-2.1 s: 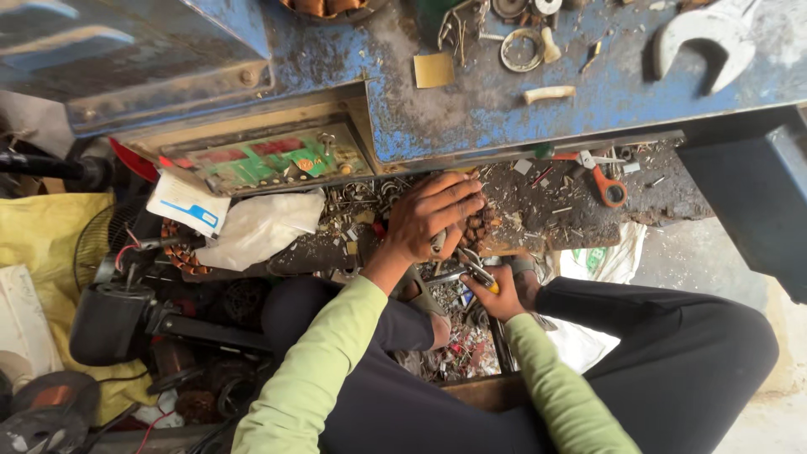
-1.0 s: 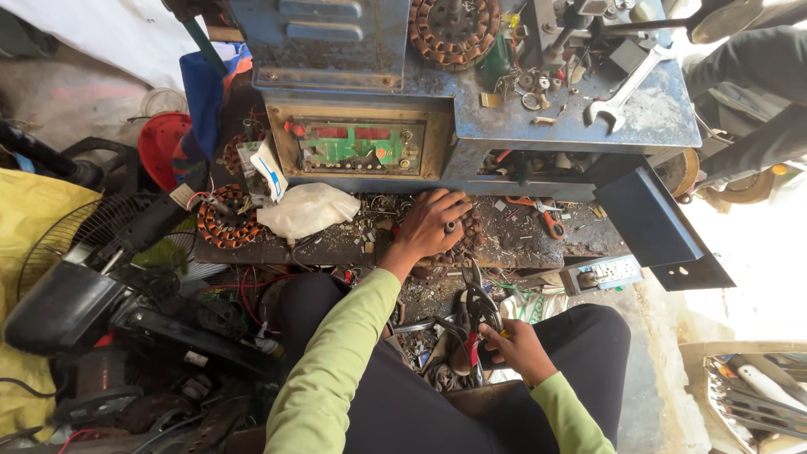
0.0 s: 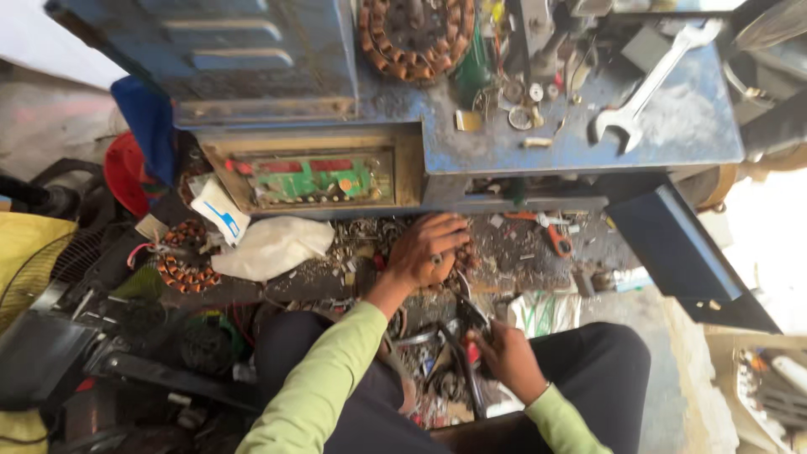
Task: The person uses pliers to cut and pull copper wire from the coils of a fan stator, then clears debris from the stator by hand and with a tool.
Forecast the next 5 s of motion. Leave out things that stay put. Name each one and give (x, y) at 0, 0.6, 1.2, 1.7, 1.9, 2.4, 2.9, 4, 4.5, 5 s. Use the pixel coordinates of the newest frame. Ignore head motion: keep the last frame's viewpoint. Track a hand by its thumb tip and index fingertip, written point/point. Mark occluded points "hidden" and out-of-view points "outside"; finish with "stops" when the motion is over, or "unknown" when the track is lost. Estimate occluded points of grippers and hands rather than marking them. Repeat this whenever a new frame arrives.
snips with yellow and red handles: (474, 314) (484, 322) (463, 334) (476, 326) (478, 324) (462, 334) (459, 332) (453, 342) (457, 325) (492, 328)
left hand: (451, 252)/(465, 238) (446, 258)/(462, 243) (446, 266)/(463, 247) (449, 252)/(469, 236) (442, 256)/(462, 239) (444, 267)/(464, 249) (447, 265)/(468, 250) (445, 266)/(465, 251) (447, 254)/(468, 238) (461, 254)/(472, 234)
right hand: (472, 329)/(489, 336) (493, 357)/(477, 331) (451, 349)/(453, 347) (473, 350)/(486, 334) (483, 342)/(487, 328) (453, 359)/(454, 354) (452, 342)/(466, 327) (442, 355)/(453, 349) (450, 345)/(461, 328) (485, 340)/(493, 347)

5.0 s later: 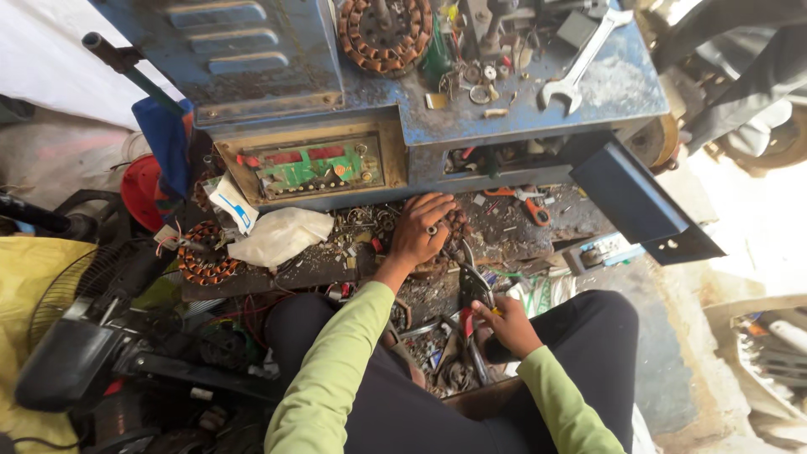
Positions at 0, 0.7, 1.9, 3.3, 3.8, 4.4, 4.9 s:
snips with yellow and red handles: (479, 293) (491, 308) (488, 298) (472, 282) (476, 287) (481, 290) (474, 286)
right hand: (474, 303)/(482, 310) (490, 326)/(501, 333) (490, 314)/(500, 326) (472, 304)/(487, 307) (483, 308)/(487, 291) (485, 309)/(498, 309) (478, 306)/(482, 301)

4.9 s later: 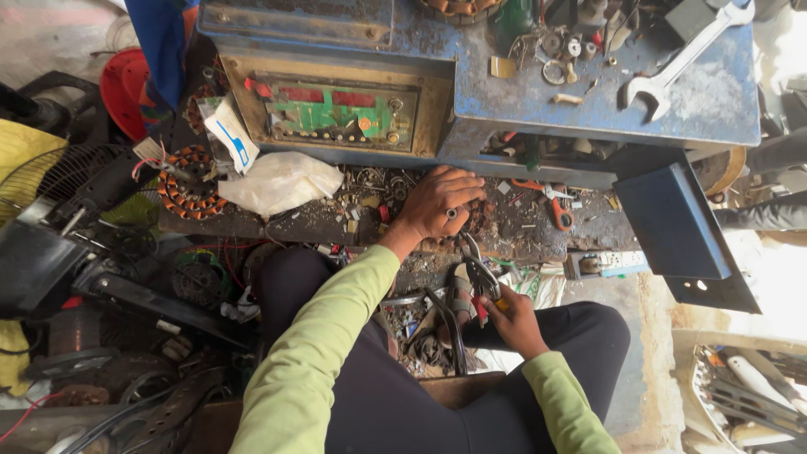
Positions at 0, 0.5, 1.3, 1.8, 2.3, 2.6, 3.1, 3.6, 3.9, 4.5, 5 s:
snips with yellow and red handles: (484, 279) (486, 282) (483, 286) (468, 293) (465, 289) (463, 285) (455, 289) (463, 284) (460, 286) (453, 284) (465, 285)
fan stator with dull copper coils: (453, 212) (455, 214) (456, 216) (451, 219) (450, 220) (451, 220) (448, 220) (448, 218) (453, 219) (435, 214) (441, 210)
left hand: (463, 207)/(480, 190) (462, 211)/(479, 196) (463, 212)/(478, 194) (456, 224)/(474, 205) (458, 209)/(477, 199) (457, 213)/(475, 200) (454, 218)/(472, 203) (456, 214)/(472, 201) (460, 212)/(476, 202) (440, 212)/(458, 200) (447, 213)/(465, 197)
right hand: (483, 300)/(488, 297) (484, 302)/(492, 303) (481, 309)/(487, 300) (473, 318)/(473, 318) (467, 325)/(466, 302) (463, 317)/(457, 309) (454, 313)/(461, 300) (465, 312)/(455, 294) (445, 304)/(459, 306) (445, 309)/(460, 292) (461, 304)/(477, 308)

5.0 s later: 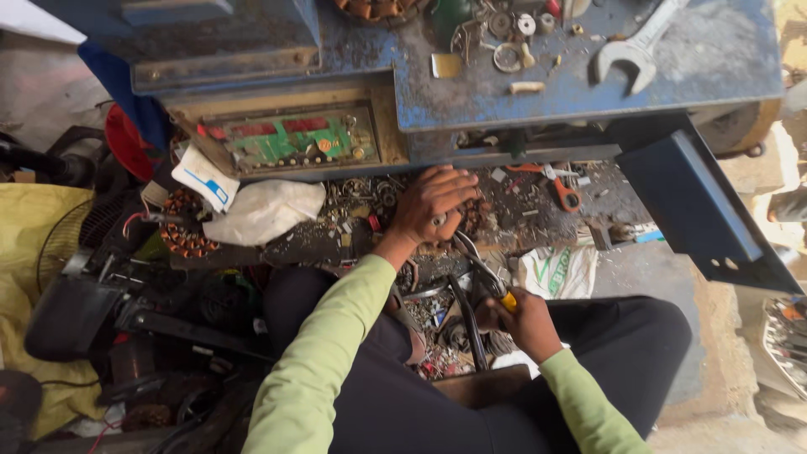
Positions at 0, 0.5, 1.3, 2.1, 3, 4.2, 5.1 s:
snips with yellow and red handles: (492, 282) (476, 281) (468, 275) (469, 279) (450, 281) (507, 309) (489, 380)
left hand: (455, 218)/(472, 196) (453, 219)/(473, 202) (458, 211)/(480, 197) (441, 214)/(462, 202) (446, 208)/(465, 196) (477, 250)/(433, 206) (485, 318)/(499, 319)
right hand: (490, 304)/(509, 305) (466, 303)/(468, 302) (453, 291)/(465, 288) (463, 300)/(459, 289) (445, 284)/(445, 284) (499, 340)/(494, 337) (519, 386)/(532, 353)

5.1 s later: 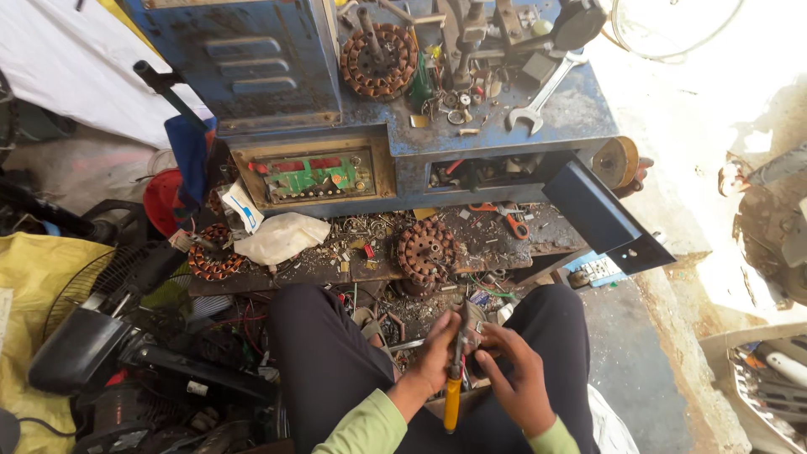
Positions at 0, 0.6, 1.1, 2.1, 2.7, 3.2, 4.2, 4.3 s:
snips with yellow and red handles: (458, 359) (467, 367) (424, 343) (430, 333) (437, 349) (439, 354) stops
pink-handled pliers: (453, 168) (453, 168) (465, 183) (532, 338) (511, 366) (526, 369) (521, 384) (515, 389)
left hand: (450, 310)/(463, 316) (478, 336)/(480, 336) (404, 297)/(428, 301) (423, 285)/(441, 296) (445, 299)/(464, 310) (455, 308)/(471, 317) (460, 317)/(463, 328) (460, 319)/(464, 330)
right hand: (480, 352)/(487, 324) (490, 353)/(487, 348) (461, 157)/(468, 150) (553, 414)/(532, 387) (583, 446)/(526, 391) (605, 447)/(546, 410) outside/(523, 393) outside/(509, 388)

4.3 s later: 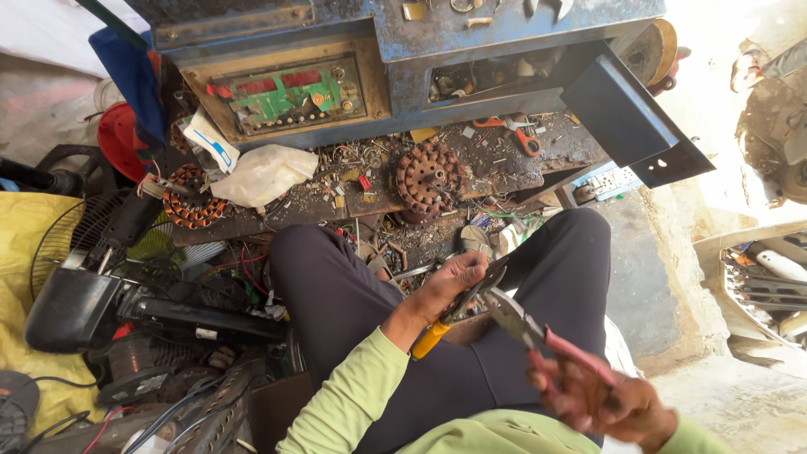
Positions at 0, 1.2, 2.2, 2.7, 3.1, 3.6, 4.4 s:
snips with yellow and red handles: (454, 310) (471, 324) (487, 314) (477, 311) (475, 308) (474, 310) (489, 324)
pink-handled pliers: (542, 340) (514, 363) (565, 343) (586, 319) (524, 328) (545, 341) (565, 354)
left hand: (480, 269)/(483, 279) (459, 308)/(465, 297) (485, 293)/(490, 286) (466, 278)/(465, 276) (462, 276)/(462, 271) (465, 276)/(472, 276) (489, 294)/(497, 294)
right hand: (608, 423)/(533, 337) (582, 452)/(510, 362) (602, 412)/(587, 397) (529, 377)/(535, 352) (506, 393)/(512, 378) (593, 410)/(551, 358) (648, 402)/(560, 351)

